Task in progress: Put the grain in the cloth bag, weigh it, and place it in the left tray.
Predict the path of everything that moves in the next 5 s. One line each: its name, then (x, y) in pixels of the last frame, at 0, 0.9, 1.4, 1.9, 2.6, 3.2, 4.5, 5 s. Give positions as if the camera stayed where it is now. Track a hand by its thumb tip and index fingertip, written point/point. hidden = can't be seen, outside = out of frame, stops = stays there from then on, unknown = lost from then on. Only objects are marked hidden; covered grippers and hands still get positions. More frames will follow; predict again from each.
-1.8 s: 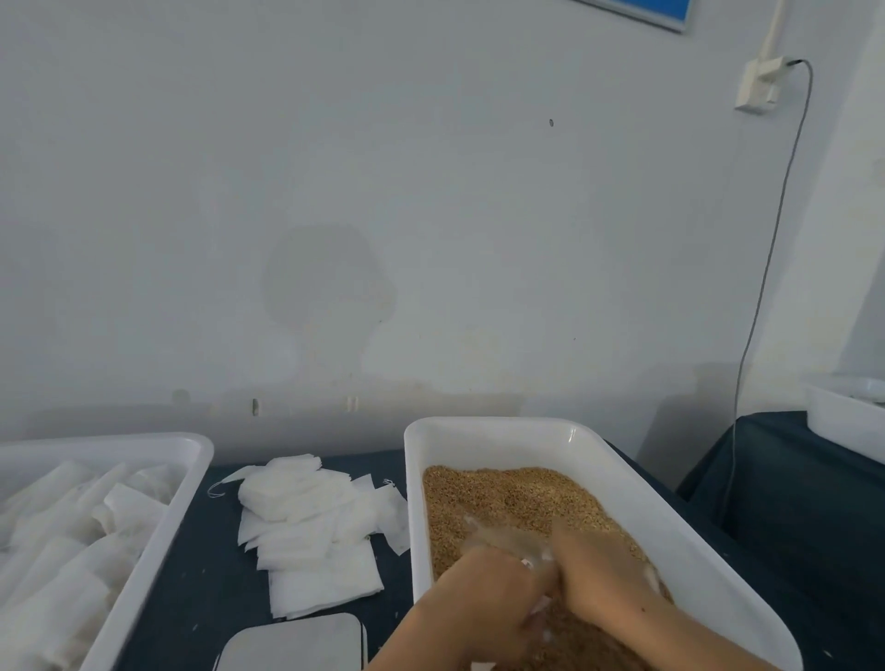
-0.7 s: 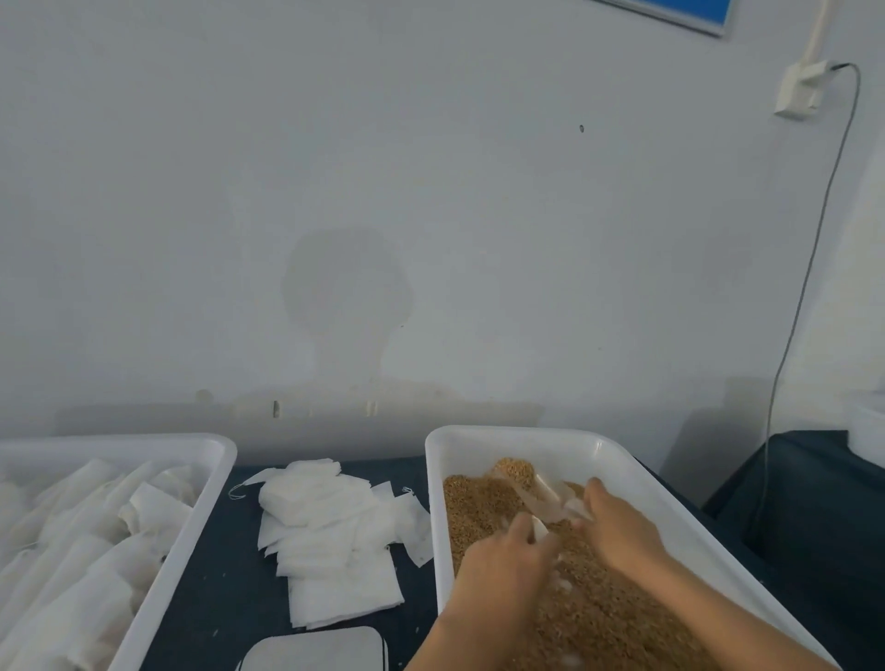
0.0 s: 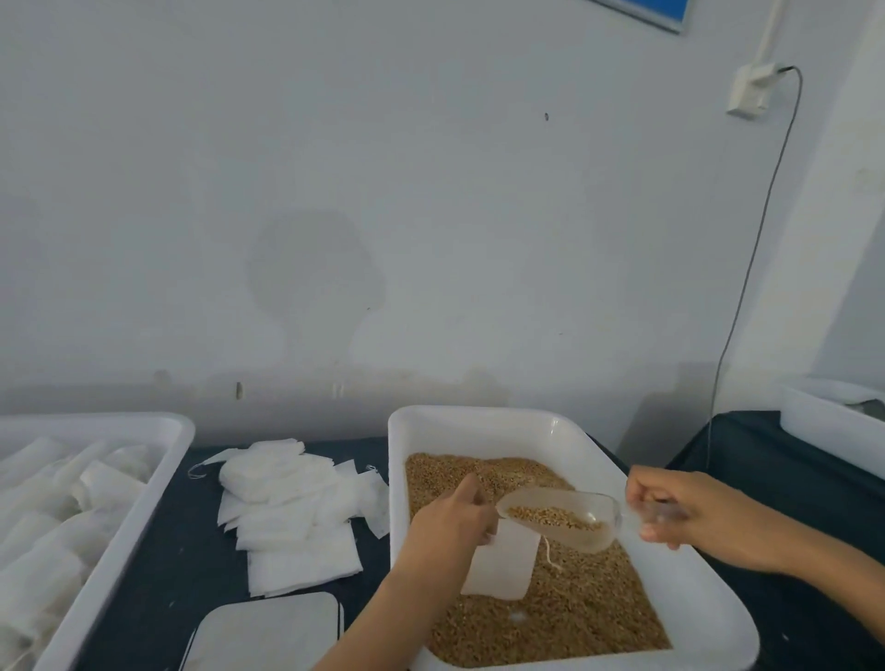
clear plastic scoop: (588, 520) (585, 521) (580, 523) (570, 495) (586, 495) (510, 559) (532, 485) (535, 513)
white cloth drawstring bag: (503, 559) (478, 574) (485, 571) (486, 570) (468, 502) (440, 492) (458, 549) (454, 552)
left hand: (481, 529)/(495, 517) (490, 527)/(489, 519) (499, 535)/(494, 523) (498, 527)/(491, 521) (447, 458)/(450, 476) (435, 455)/(438, 473) (473, 511)/(470, 507) (449, 510)/(464, 504)
right hand: (633, 533)/(641, 524) (627, 524)/(633, 510) (619, 512)/(623, 500) (605, 476)/(604, 462) (620, 492)/(636, 484) (531, 554)/(533, 541) (569, 455)/(552, 449) (564, 517)/(562, 487)

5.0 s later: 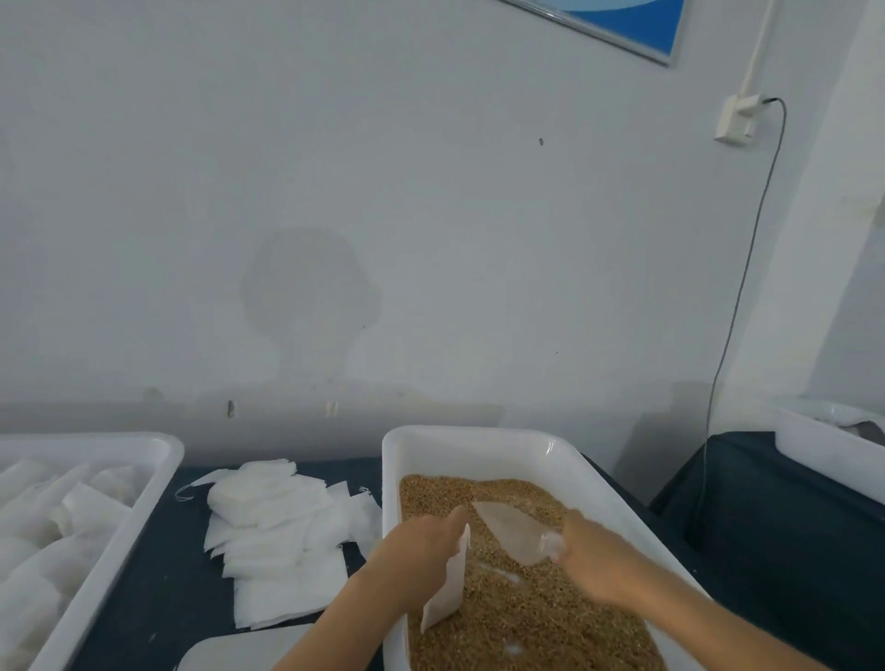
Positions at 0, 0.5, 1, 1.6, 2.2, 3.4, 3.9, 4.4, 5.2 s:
clear plastic scoop: (531, 540) (505, 583) (507, 588) stops
white cloth drawstring bag: (448, 581) (457, 537) (345, 539) (245, 657) (250, 663) (256, 660) (217, 600) outside outside
left hand: (443, 536)/(459, 530) (448, 500)/(453, 507) (324, 471)/(335, 473) (246, 635)/(223, 645) (201, 637)/(208, 631) (187, 642)/(192, 626) (245, 588)/(222, 561) outside outside
right hand: (561, 544)/(559, 512) (496, 571)/(507, 529) (351, 539)/(346, 518) (266, 628)/(249, 640) (291, 644)/(287, 604) (303, 622)/(304, 592) (233, 575)/(225, 554) outside outside

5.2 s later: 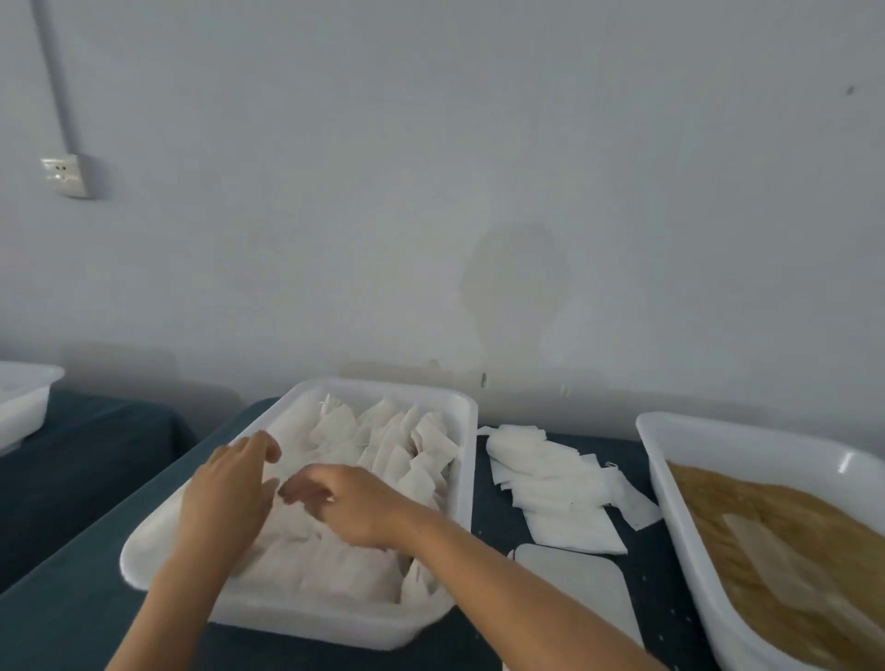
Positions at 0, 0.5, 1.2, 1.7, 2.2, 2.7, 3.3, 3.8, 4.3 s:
clear plastic scoop: (802, 581) (802, 581) (802, 581) (802, 581) (802, 581) (802, 581) (802, 581) (802, 581) (824, 593)
white cloth drawstring bag: (632, 499) (651, 507) (628, 460) (731, 450) (814, 545) (839, 568) (825, 575) (821, 575) (827, 587)
left hand: (276, 473)/(274, 452) (501, 459)/(498, 456) (543, 485)/(540, 487) (693, 420)/(690, 434) (806, 520)/(798, 524) (834, 523)/(837, 551) (826, 539)/(831, 561) (811, 538)/(824, 548) (822, 577)/(822, 561)
right hand: (308, 497)/(283, 487) (603, 479)/(597, 474) (617, 490)/(629, 470) (771, 452)/(754, 451) (836, 511)/(845, 533) (830, 519)/(806, 539) (823, 528)/(816, 557) (824, 551)/(840, 582) (844, 576)/(856, 583)

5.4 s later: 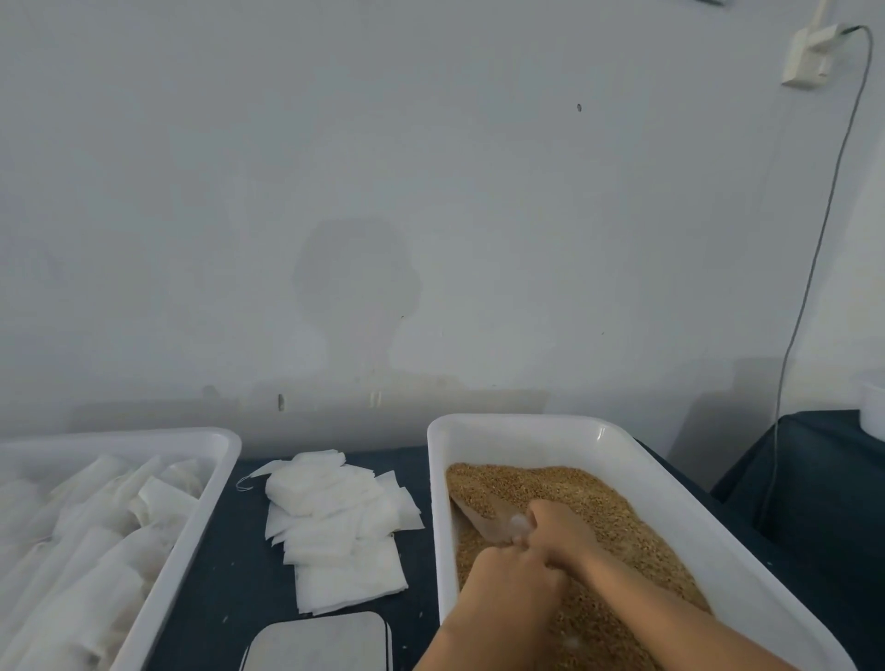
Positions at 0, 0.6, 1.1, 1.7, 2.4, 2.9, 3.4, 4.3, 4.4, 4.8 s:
clear plastic scoop: (505, 527) (632, 523) (624, 533) (620, 529) (598, 486) (573, 549) (550, 572) (560, 576) stops
white cloth drawstring bag: hidden (507, 563) (521, 552) (513, 568) (510, 565) (513, 509) (539, 487) (596, 538) stops
left hand: (539, 574)/(547, 565) (522, 535)/(523, 532) (529, 541)/(521, 535) (527, 544)/(519, 540) (520, 525)/(512, 529) (502, 465)/(488, 476) (520, 436)/(512, 453) (553, 528)/(543, 532) (557, 536)/(546, 538) (556, 530)/(552, 534)
right hand: (519, 528)/(531, 533) (667, 546)/(676, 536) (662, 540)/(656, 523) (657, 527)/(647, 508) (630, 463)/(609, 454) (590, 565)/(601, 575) (525, 571)/(528, 502) (613, 547)/(596, 533) (620, 544)/(606, 540) (618, 552)/(603, 542)

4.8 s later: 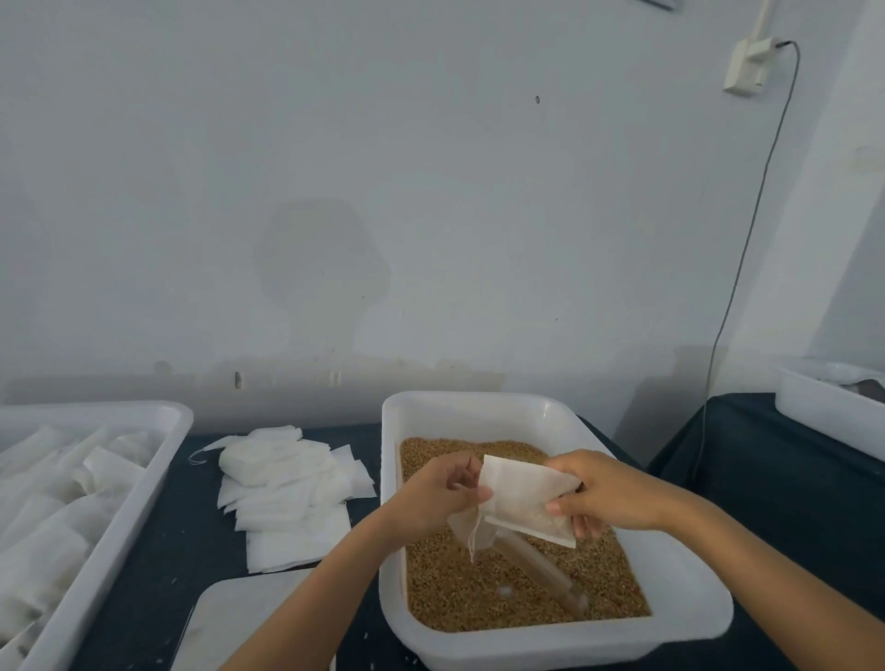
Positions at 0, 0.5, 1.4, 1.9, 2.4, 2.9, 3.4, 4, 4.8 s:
white cloth drawstring bag: (530, 501) (483, 512) (339, 540) (289, 604) (271, 607) (271, 604) (271, 604) (271, 604) (120, 512)
left hand: (490, 490)/(486, 492) (504, 476)/(501, 479) (324, 509)/(304, 538) (263, 569)/(237, 596) (236, 556)/(237, 558) (170, 563)/(185, 554) (169, 577)/(182, 571) (210, 579)/(216, 559) (122, 481)/(96, 494)
right hand: (543, 506)/(531, 499) (483, 498)/(489, 487) (312, 521)/(344, 489) (276, 589)/(291, 576) (284, 582)/(278, 557) (321, 548)/(316, 540) (327, 567)/(314, 548) (310, 574)/(305, 550) (123, 474)/(111, 456)

